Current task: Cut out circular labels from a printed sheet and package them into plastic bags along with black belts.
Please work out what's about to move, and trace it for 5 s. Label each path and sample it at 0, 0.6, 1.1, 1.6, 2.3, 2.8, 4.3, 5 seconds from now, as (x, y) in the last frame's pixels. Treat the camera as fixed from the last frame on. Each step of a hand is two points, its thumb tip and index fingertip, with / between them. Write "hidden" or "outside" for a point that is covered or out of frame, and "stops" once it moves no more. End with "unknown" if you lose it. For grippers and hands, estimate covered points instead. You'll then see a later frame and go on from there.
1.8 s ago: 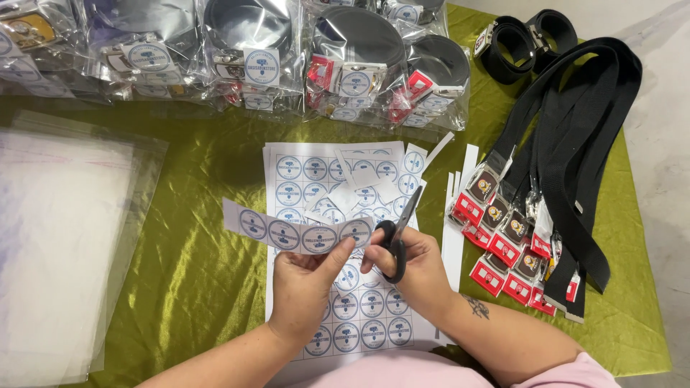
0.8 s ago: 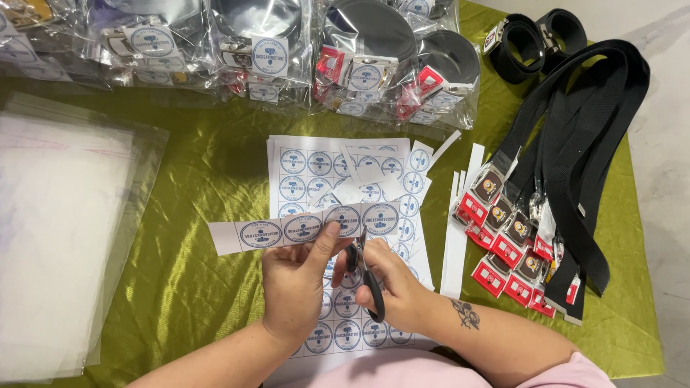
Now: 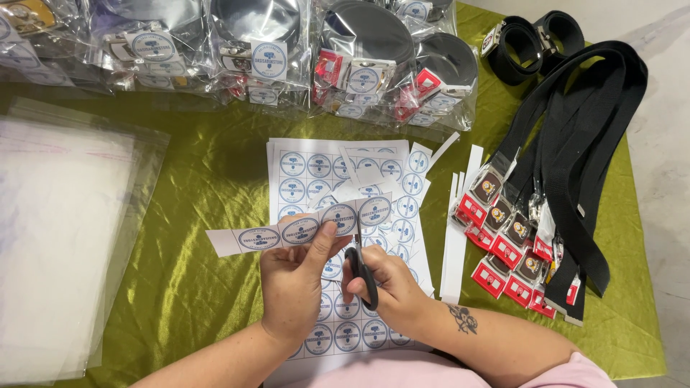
black-handled scissors: (360, 257) (364, 254) (366, 251) (398, 232) (362, 267) (363, 263) (379, 246) (364, 259)
short paper strip of round blue labels: (301, 230) (305, 232) (309, 233) (314, 233) (322, 224) (329, 227) (321, 236) (318, 204)
left hand: (334, 225)/(320, 275) (336, 231)/(344, 241) (340, 233)/(344, 236) (354, 241)/(356, 236) (326, 227)/(311, 232) (330, 230)/(319, 241) (343, 233)/(330, 244) (311, 216)/(303, 214)
right hand: (353, 286)/(345, 281) (355, 281)/(351, 278) (354, 273)/(352, 274) (369, 246)/(375, 250) (365, 295)/(338, 276) (364, 292)/(340, 275) (361, 262)/(359, 270) (366, 287)/(336, 266)

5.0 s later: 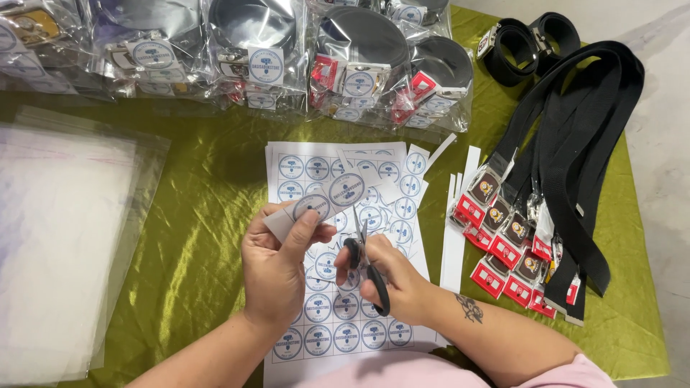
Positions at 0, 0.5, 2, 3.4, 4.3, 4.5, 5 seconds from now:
black-handled scissors: (364, 260) (357, 269) (359, 263) (404, 229) (359, 270) (358, 267) (355, 259)
short paper strip of round blue labels: (318, 205) (324, 208) (337, 219) (362, 229) (353, 215) (355, 216) (350, 213)
left hand: (311, 217)/(304, 215) (316, 219)/(310, 218) (330, 227)/(314, 241) (354, 235)/(353, 233) (337, 228)/(331, 232) (339, 229)/(334, 232) (334, 227)/(328, 229)
right hand: (365, 286)/(337, 267) (363, 300)/(340, 284) (358, 288)/(350, 289) (377, 238)/(383, 248) (358, 299)/(343, 282) (358, 297)/(345, 282) (349, 284)/(351, 285)

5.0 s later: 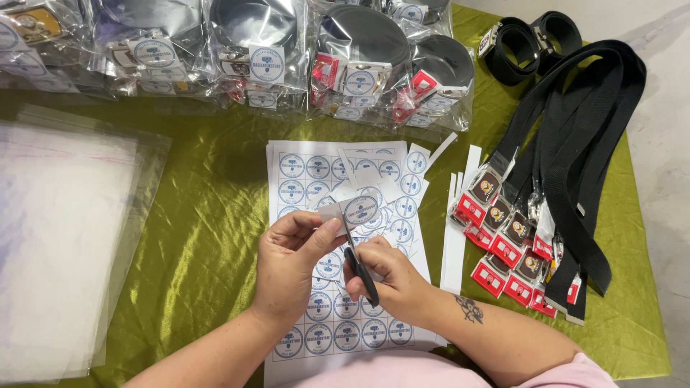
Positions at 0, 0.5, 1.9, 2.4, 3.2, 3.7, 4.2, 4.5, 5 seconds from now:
black-handled scissors: (355, 259) (359, 258) (418, 218) (411, 209) (423, 255) (456, 204) (426, 213) (409, 222) (388, 256)
short paper strip of round blue labels: (349, 212) (339, 222) hidden hidden hidden hidden hidden hidden hidden
long paper strip of round blue labels: (409, 192) (409, 192) (409, 192) (412, 184) (367, 214) (356, 239) (330, 239) (315, 222) (321, 240)
left hand: (334, 226)/(327, 229) (336, 228)/(329, 233) (359, 215)/(354, 198) (341, 210)/(346, 189) (353, 214)/(351, 217) (368, 235)/(366, 229) (360, 238)/(355, 228) (344, 203)/(342, 210) (345, 220)/(338, 225)
right hand: (348, 283)/(350, 285) (352, 285)/(353, 288) (412, 252)/(426, 222) (421, 235)/(422, 210) (402, 279)/(414, 244) (415, 215)/(432, 201) (389, 227)/(399, 215) (389, 243)/(384, 234) (392, 300)/(363, 273)

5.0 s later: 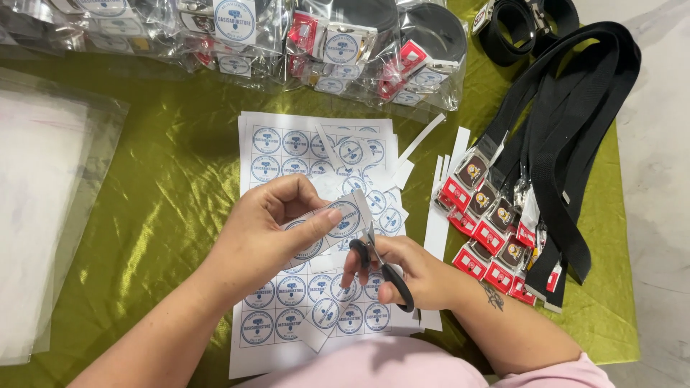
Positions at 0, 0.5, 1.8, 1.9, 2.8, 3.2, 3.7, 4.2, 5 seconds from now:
black-handled scissors: (374, 253) (373, 253) (374, 251) (374, 251) (374, 252) (377, 249) (409, 215) (377, 256) (374, 256)
long paper strip of round blue labels: (302, 237) (302, 239) (303, 239) (303, 238) (305, 249) (305, 248) (309, 218) (309, 222) (314, 232)
left hand: (329, 215)/(321, 219) (332, 220)/(325, 222) (335, 222)/(327, 224) (333, 222)/(326, 224) (338, 233)/(333, 234) (342, 231)/(336, 234) (331, 211)/(327, 224) (332, 214)/(324, 226) (336, 221)/(331, 233)
right hand: (377, 303)/(347, 270) (374, 301)/(350, 271) (361, 283)/(362, 282) (358, 283)/(365, 282) (356, 281)/(364, 279) (359, 277)/(364, 275) (383, 227)/(382, 230) (375, 294)/(354, 275) (370, 295)/(356, 275)

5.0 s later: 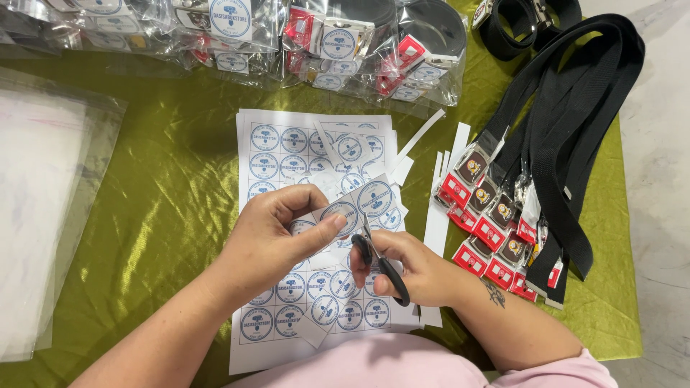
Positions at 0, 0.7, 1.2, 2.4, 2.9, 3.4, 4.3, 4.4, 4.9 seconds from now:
black-handled scissors: (373, 251) (371, 247) (371, 248) (409, 212) (374, 254) (372, 254) (370, 251) stops
long paper strip of round blue labels: (313, 227) (311, 226) (314, 232) (315, 208) (317, 221) (321, 227) (321, 227) (321, 227) (323, 232)
left hand: (335, 216)/(329, 228) (335, 218)/(329, 230) (339, 229)/(335, 240) (329, 205)/(328, 212) (332, 213)/(328, 225) (336, 220)/(333, 231) (334, 220)/(332, 231) (336, 220)/(332, 231) (338, 225)/(338, 235)
right hand: (368, 289)/(356, 271) (358, 280)/(363, 278) (360, 285)/(362, 276) (380, 227)/(375, 230) (375, 292)/(353, 276) (371, 292)/(354, 277) (360, 284)/(368, 282) (359, 284)/(364, 281) (354, 283)/(362, 281)

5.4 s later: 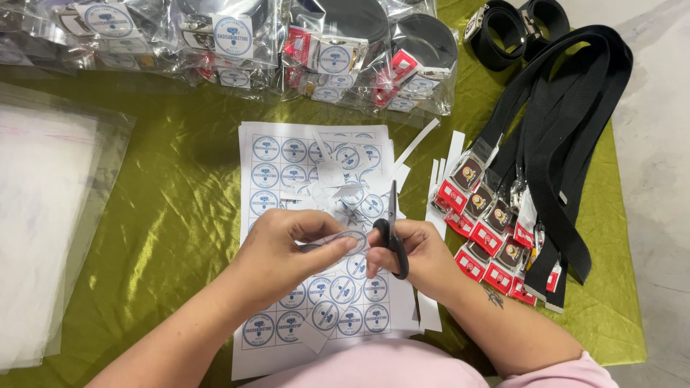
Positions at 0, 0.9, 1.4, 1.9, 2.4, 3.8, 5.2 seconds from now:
black-handled scissors: (390, 232) (373, 259) (370, 258) (369, 255) stops
long paper strip of round blue labels: (327, 242) (324, 229) (324, 232) (324, 232) (327, 239) (334, 215) (340, 226)
left hand: (350, 240)/(350, 242) (329, 227)/(324, 235) (330, 228)/(326, 239) (328, 229)/(325, 239) (335, 236)/(333, 246) (324, 213)/(317, 218) (335, 229)/(329, 231)
right hand: (361, 255)/(365, 254) (376, 292)/(353, 280) (375, 293)/(355, 282) (364, 291)/(366, 288) (359, 290)/(362, 286) (370, 290)/(352, 278) (359, 283)/(359, 282)

